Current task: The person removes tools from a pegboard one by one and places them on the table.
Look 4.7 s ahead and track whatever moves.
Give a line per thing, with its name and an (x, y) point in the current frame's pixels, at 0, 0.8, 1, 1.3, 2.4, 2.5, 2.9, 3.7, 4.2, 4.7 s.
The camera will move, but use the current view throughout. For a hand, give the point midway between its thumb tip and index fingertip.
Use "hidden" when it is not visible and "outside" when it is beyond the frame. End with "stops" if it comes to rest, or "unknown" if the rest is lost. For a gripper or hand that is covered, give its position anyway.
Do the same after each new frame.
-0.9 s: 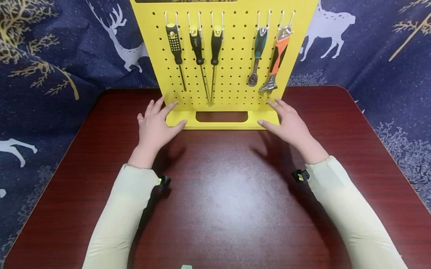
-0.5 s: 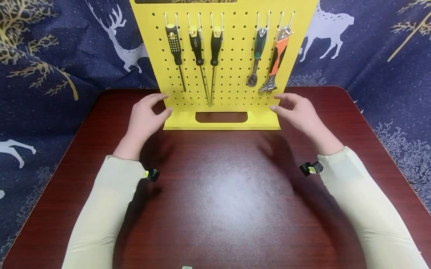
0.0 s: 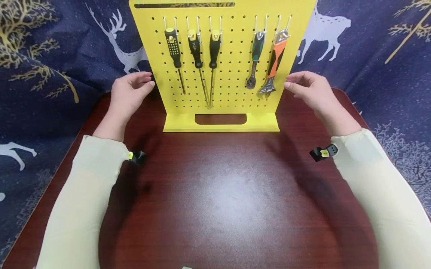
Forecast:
orange-handled adjustable wrench: (275, 62) (275, 62) (275, 62) (275, 62) (275, 63) (275, 63) (274, 65) (276, 67) (278, 70) (281, 72)
left hand: (150, 77) (142, 61) (142, 59) (142, 58) (153, 65) stops
right hand: (285, 80) (289, 55) (290, 53) (289, 52) (277, 53) (277, 53) (275, 53) (276, 53) (278, 54) (279, 57)

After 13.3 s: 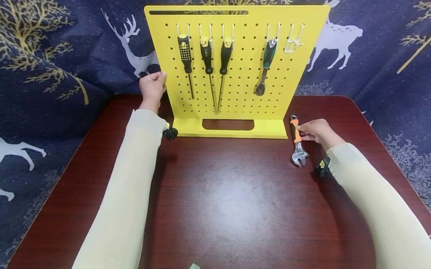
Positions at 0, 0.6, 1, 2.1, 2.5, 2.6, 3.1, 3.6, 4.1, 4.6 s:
right hand: (299, 129) (299, 127) (304, 111) (291, 70) (278, 63) (277, 61) (269, 56) (265, 56) stops

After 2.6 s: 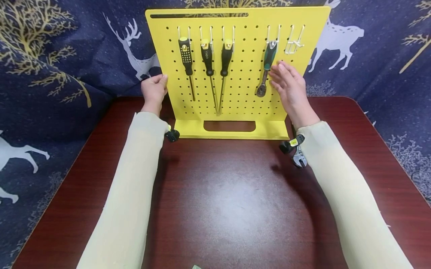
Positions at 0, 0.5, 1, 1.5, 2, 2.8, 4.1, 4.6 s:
green-handled ratchet wrench: (267, 69) (267, 68) (266, 69) (266, 72) (267, 73) (267, 75) (269, 78) (286, 105)
right hand: (277, 62) (269, 57) (266, 57) (265, 57) (266, 59) (266, 60) (266, 64) (284, 90)

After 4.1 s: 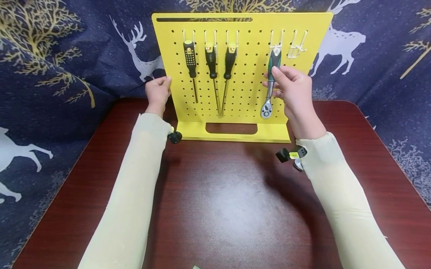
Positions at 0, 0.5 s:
green-handled ratchet wrench: (271, 81) (288, 108)
right hand: (270, 67) (287, 94)

